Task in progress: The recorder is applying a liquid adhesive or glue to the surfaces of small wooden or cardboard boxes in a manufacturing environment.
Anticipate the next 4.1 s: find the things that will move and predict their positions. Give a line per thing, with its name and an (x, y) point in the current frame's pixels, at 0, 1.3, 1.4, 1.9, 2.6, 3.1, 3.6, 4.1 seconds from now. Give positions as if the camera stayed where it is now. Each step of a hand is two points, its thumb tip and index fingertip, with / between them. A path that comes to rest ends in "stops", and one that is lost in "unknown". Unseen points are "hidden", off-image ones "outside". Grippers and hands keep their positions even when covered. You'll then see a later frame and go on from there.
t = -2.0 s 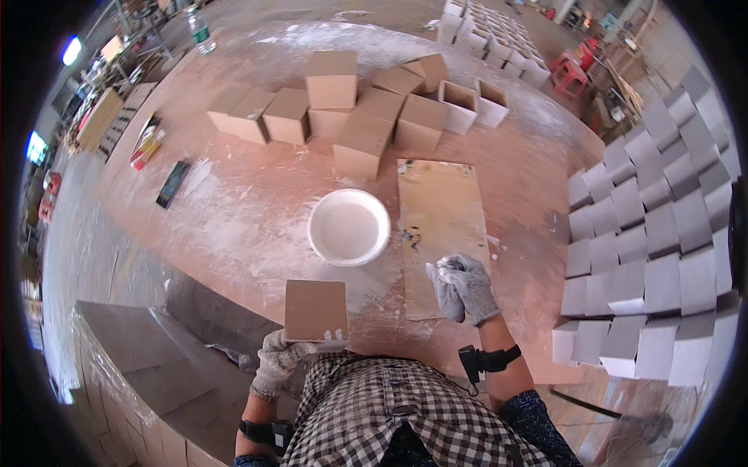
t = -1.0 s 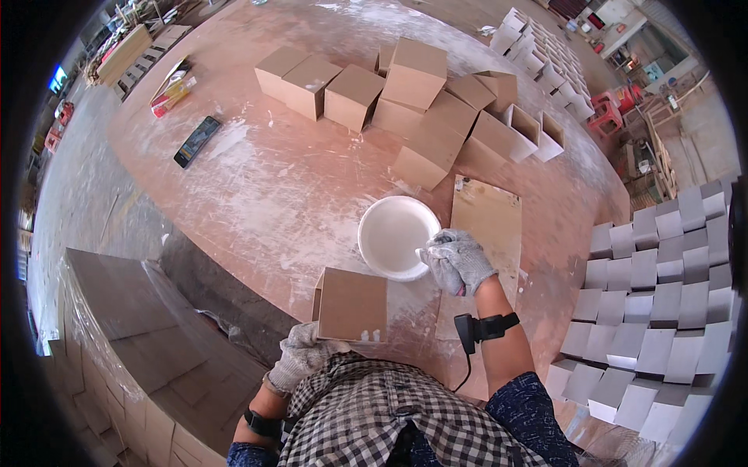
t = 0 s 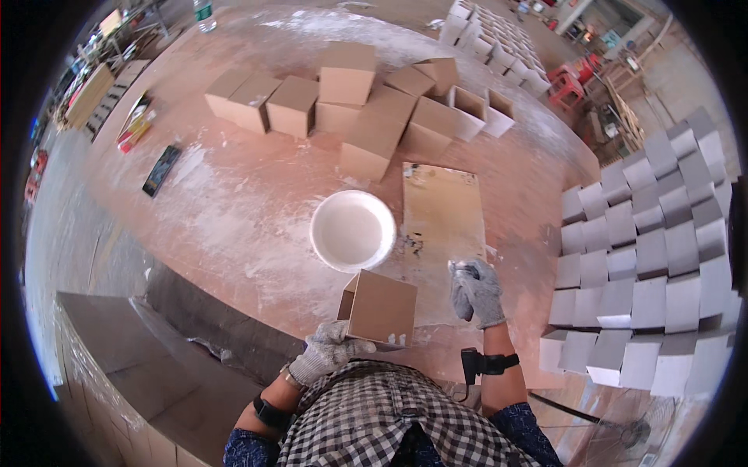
small open brown box: (378, 308) (421, 294) (418, 299) (408, 308) (411, 310) (408, 306) (416, 311) (417, 313)
grey glue applicator rag: (460, 292) (449, 319) (438, 334) (441, 330) (430, 348) (429, 331) (452, 301) (452, 299)
left hand: (372, 350)/(374, 335) (410, 333)/(415, 317) (405, 339)/(410, 321) (391, 345)/(403, 329) (397, 338)/(405, 328) (397, 344)/(405, 334) (404, 349)/(406, 335) (405, 351)/(411, 333)
right hand: (457, 272)/(458, 269) (450, 317)/(450, 316) (437, 337)/(438, 332) (442, 328)/(445, 323) (431, 348)/(435, 342) (428, 337)/(430, 330) (444, 306)/(448, 298) (450, 301)/(456, 289)

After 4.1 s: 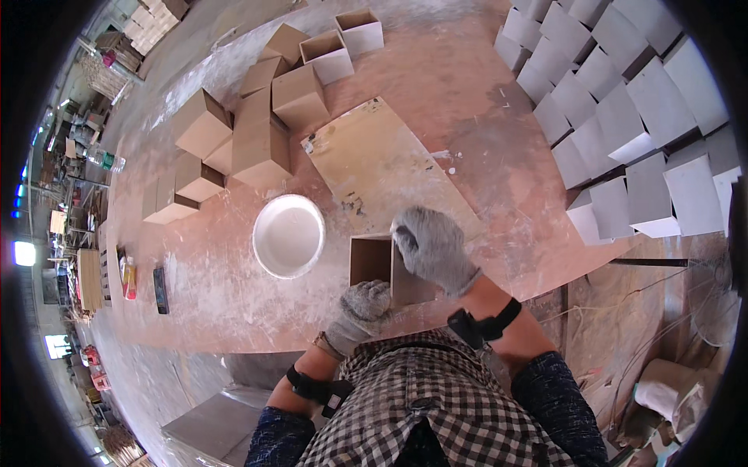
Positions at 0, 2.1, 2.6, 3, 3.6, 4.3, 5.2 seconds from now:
small open brown box: (389, 272) (389, 273) (389, 270) (392, 266) (382, 268) (388, 266) (369, 288)
grey glue applicator rag: (403, 242) (426, 308) (430, 307) (398, 306) (393, 270) (460, 297) (367, 242)
left hand: (399, 315)/(394, 295) (390, 310)/(389, 296) (395, 311)/(392, 294) (389, 307)/(382, 291) (397, 311)/(397, 294) (395, 309)/(394, 293) (382, 322)/(379, 307)
right hand: (403, 245)/(399, 230) (425, 301)/(425, 298) (432, 306)/(432, 299) (410, 318)/(402, 307) (401, 278)/(391, 263) (454, 296)/(447, 288) (361, 245)/(361, 239)

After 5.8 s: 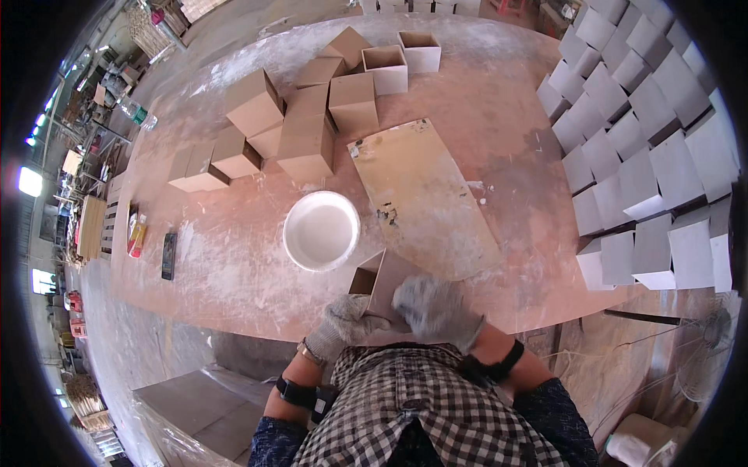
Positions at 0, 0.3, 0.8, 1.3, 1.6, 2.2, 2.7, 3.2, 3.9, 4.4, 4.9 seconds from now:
small open brown box: (387, 286) (396, 288) (390, 289) (396, 291) (399, 293) (377, 290) (387, 267) (404, 251) stops
grey glue applicator rag: (404, 305) (436, 253) (400, 275) (443, 254) (413, 254) (380, 278) (475, 286) (451, 233) (432, 225) (431, 255) (448, 305)
left hand: (387, 328)/(388, 313) (390, 325)/(392, 305) (393, 326)/(393, 311) (395, 328)/(394, 311) (400, 327)/(396, 313) (398, 324)/(397, 311) (413, 314)/(407, 302) (399, 287)/(403, 271) (392, 285)/(393, 278) stops
right hand: (405, 304)/(402, 301) (432, 248)/(432, 246) (399, 271)/(398, 264) (434, 247)/(434, 239) (403, 258)/(403, 251) (383, 278)/(383, 270) (476, 260)/(481, 253) (444, 226)/(445, 218) (429, 234)/(428, 227) (426, 263)/(426, 255) (440, 307)/(438, 300)

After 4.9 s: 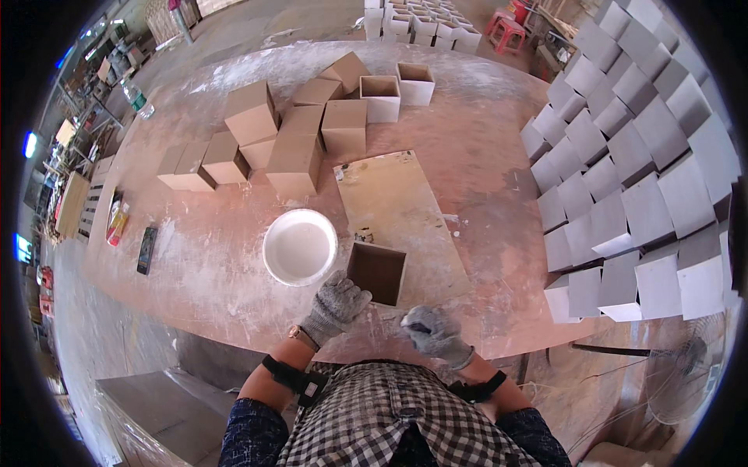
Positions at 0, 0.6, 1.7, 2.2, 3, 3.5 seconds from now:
grey glue applicator rag: (415, 328) (469, 327) (404, 266) (384, 345) (401, 297) (410, 319)
left hand: (366, 310)/(364, 299) (358, 281)/(360, 286) (374, 275)/(373, 283) (369, 270)/(368, 274) stops
right hand: (407, 329)/(405, 323) (475, 309)/(482, 302) (397, 266)/(397, 257) (384, 352)/(381, 347) (399, 297)/(398, 287) (407, 320)/(406, 315)

